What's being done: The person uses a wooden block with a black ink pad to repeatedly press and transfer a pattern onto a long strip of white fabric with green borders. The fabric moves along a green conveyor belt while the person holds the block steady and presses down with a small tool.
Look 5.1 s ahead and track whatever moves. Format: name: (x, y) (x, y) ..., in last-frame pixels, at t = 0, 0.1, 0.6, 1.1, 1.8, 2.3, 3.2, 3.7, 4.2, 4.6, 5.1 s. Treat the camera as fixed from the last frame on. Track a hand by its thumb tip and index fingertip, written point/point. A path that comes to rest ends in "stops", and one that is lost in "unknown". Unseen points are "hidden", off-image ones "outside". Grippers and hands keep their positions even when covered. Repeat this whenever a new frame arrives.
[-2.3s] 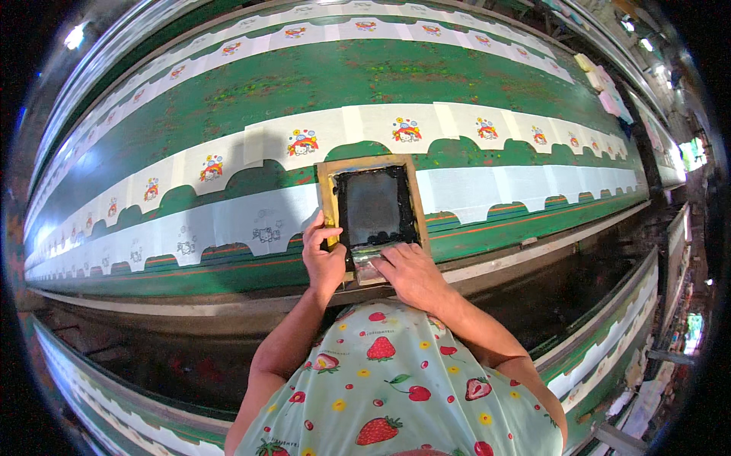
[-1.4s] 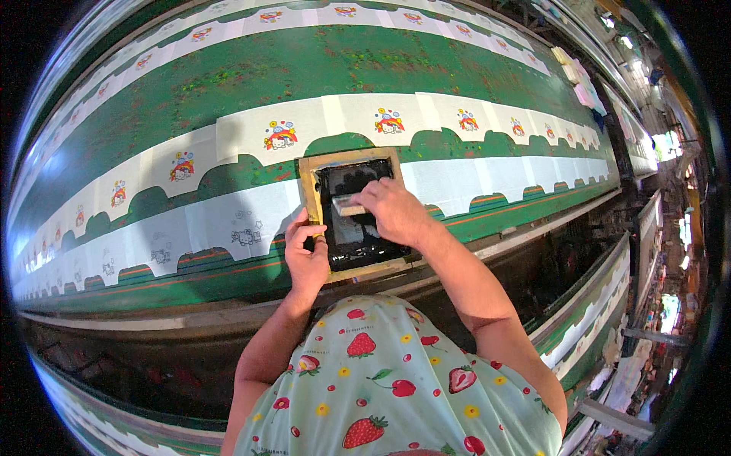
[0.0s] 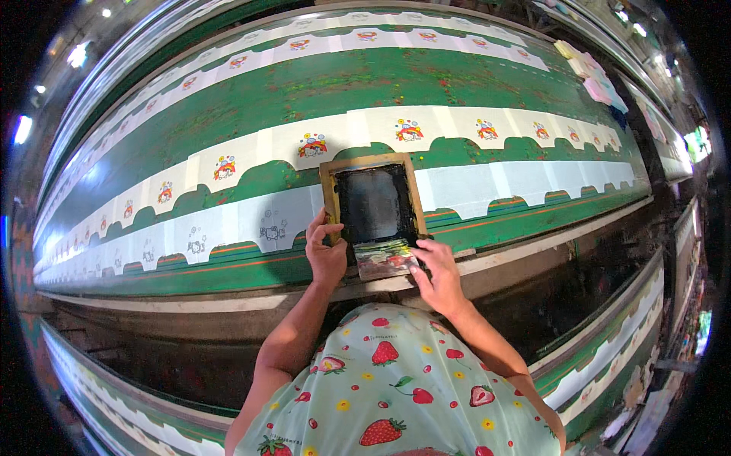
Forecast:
wooden screen printing frame: (372, 214) (373, 210) (377, 210) (379, 212) (377, 213) (410, 200) (461, 197) stops
paint-stained squeegee: (385, 260) (384, 256) (386, 230) (374, 180) (379, 258) (421, 250) (475, 236) (460, 168) (465, 191) (459, 165) (473, 223)
left hand: (338, 242)/(340, 229) (338, 238)/(340, 225) (338, 228)/(338, 217) (338, 230)/(340, 221) (344, 239)/(342, 221) (374, 230)/(379, 215) (429, 221)/(432, 208) (428, 216)/(430, 201) (430, 219)/(435, 209) stops
right hand: (412, 270)/(413, 251) (399, 276)/(398, 256) (407, 231)/(391, 227) (394, 183)/(373, 175) (394, 277)/(382, 260) (453, 243)/(456, 229) (484, 245)/(476, 234) (477, 170)/(465, 163) (484, 196)/(471, 189) (478, 168)/(463, 161) (491, 233)/(476, 221)

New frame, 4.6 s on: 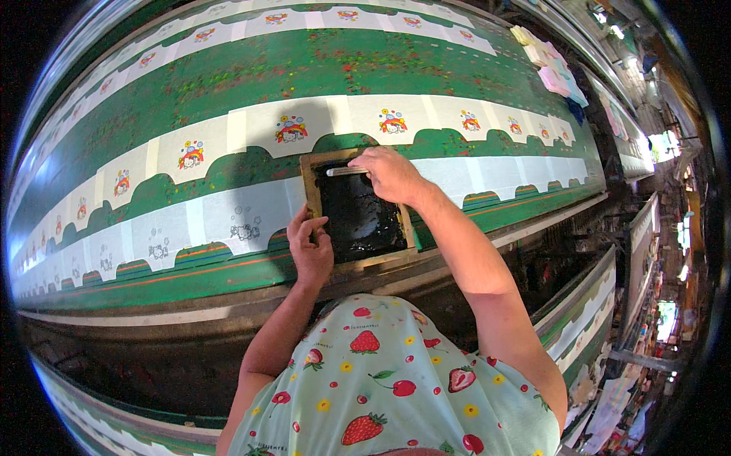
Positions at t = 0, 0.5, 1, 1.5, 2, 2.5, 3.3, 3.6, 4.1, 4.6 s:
wooden screen printing frame: (358, 210) (357, 207) (369, 203) (440, 193) (436, 192) (438, 188) (437, 196) (437, 192) (451, 190) (496, 185)
paint-stained squeegee: (349, 171) (362, 240) (379, 253) (448, 234) (453, 234) (452, 223) (436, 175) (448, 224) (458, 231) (504, 219)
left hand: (319, 235)/(324, 220) (320, 232)/(321, 216) (327, 235)/(331, 218) (405, 217)/(410, 204) (406, 218)/(411, 205) (410, 217)/(413, 207) (407, 220)/(411, 208) (407, 217)/(407, 200) (412, 217)/(419, 202) (468, 206)/(474, 196)
right hand: (373, 174)/(355, 166) (386, 250)/(366, 237) (411, 252)/(414, 234) (477, 238)/(479, 223) (462, 247)/(456, 232) (467, 224)/(456, 220) (451, 180)/(437, 173) (460, 231)/(449, 222) (485, 230)/(487, 213) (521, 221)/(523, 208)

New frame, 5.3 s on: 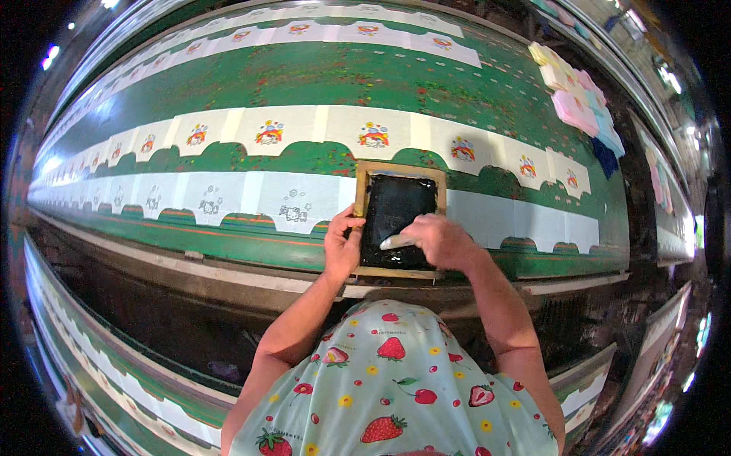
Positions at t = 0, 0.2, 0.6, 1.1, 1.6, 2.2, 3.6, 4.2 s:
wooden screen printing frame: (399, 221) (400, 220) (401, 220) (397, 222) (449, 221) (477, 228) (480, 229) (526, 231)
paint-stained squeegee: (401, 241) (404, 192) (400, 226) (391, 268) (446, 270) (484, 270) (478, 271) (525, 271)
left hand: (358, 232)/(362, 222) (359, 232)/(364, 221) (362, 235)/(364, 222) (357, 240)/(362, 221) (409, 242)/(415, 229) (442, 245)/(450, 233) (447, 245)/(453, 230) (496, 248)/(507, 237)
right hand: (420, 243)/(406, 237) (421, 196)/(407, 186) (413, 235)/(399, 225) (396, 291)/(393, 271) (472, 276)/(481, 260) (485, 288)/(486, 271) (486, 284)/(479, 268) (543, 273)/(550, 260)

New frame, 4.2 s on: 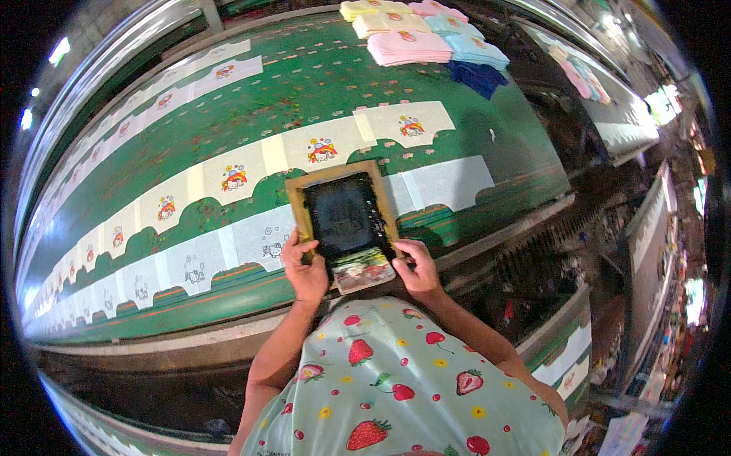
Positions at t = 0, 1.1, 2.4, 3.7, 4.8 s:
wooden screen printing frame: (344, 223) (372, 221) (423, 198) (452, 195) (470, 170)
paint-stained squeegee: (362, 270) (365, 193) (441, 242) (446, 166) (490, 218)
left hand: (316, 257)/(315, 243) (340, 248)/(337, 236) (399, 232)/(403, 217) (430, 224)/(433, 213) (448, 207)/(444, 192)
right hand: (394, 262)/(398, 243) (382, 194)/(366, 188) (467, 240)/(468, 221) (461, 167)/(446, 162) (511, 180)/(506, 173)

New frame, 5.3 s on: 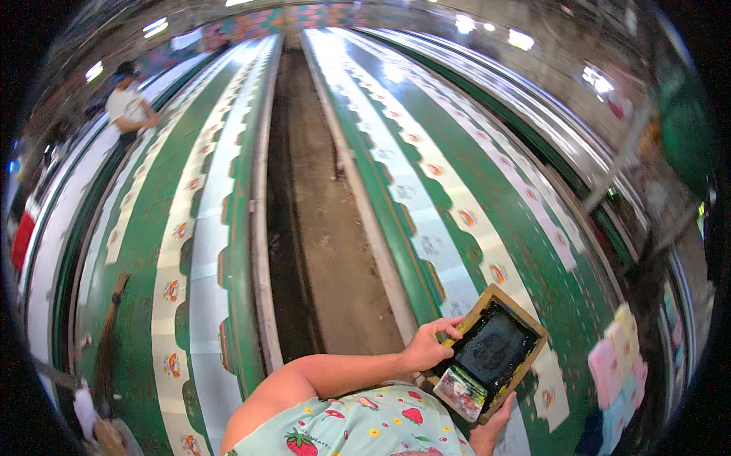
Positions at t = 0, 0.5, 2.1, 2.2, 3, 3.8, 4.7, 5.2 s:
wooden screen printing frame: (491, 351) (380, 258) (217, 407) (214, 417) outside outside outside outside
paint-stained squeegee: (460, 392) (384, 308) (284, 396) (283, 407) outside outside outside outside
left hand: (451, 352)/(457, 340) (343, 282)/(342, 270) outside outside outside outside outside outside
right hand: (517, 391)/(503, 375) (437, 271)/(414, 269) (231, 314)/(230, 326) (227, 326)/(227, 336) (216, 413)/(228, 425) outside outside outside

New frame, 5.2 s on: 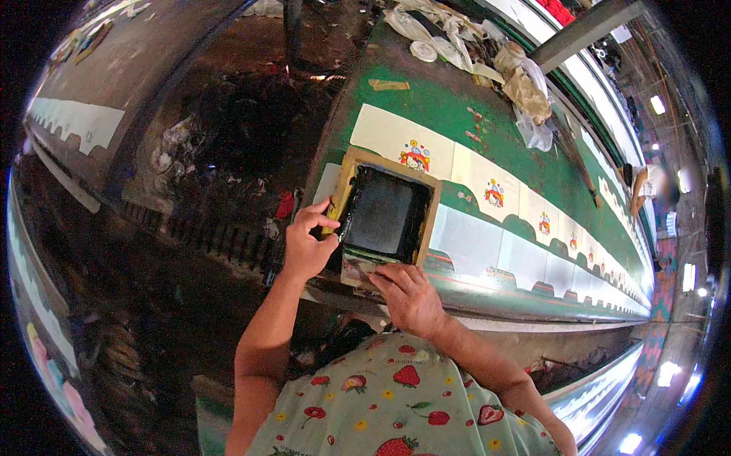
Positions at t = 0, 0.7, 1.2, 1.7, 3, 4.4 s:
wooden screen printing frame: (380, 219) (373, 224) (369, 222) (377, 218) (462, 252) (459, 251)
paint-stained squeegee: (369, 271) (390, 183) (355, 268) (357, 267) (464, 285) (472, 302)
left hand: (331, 234)/(333, 225) (324, 224)/(324, 217) (315, 223)/(318, 205) (326, 226)/(333, 210) (425, 258)/(430, 244) (423, 269)/(435, 258)
right hand: (387, 298)/(373, 274) (408, 202)/(395, 182) (367, 287)/(355, 264) (431, 299)/(444, 273) (479, 293)/(470, 280) (488, 317)/(498, 297)

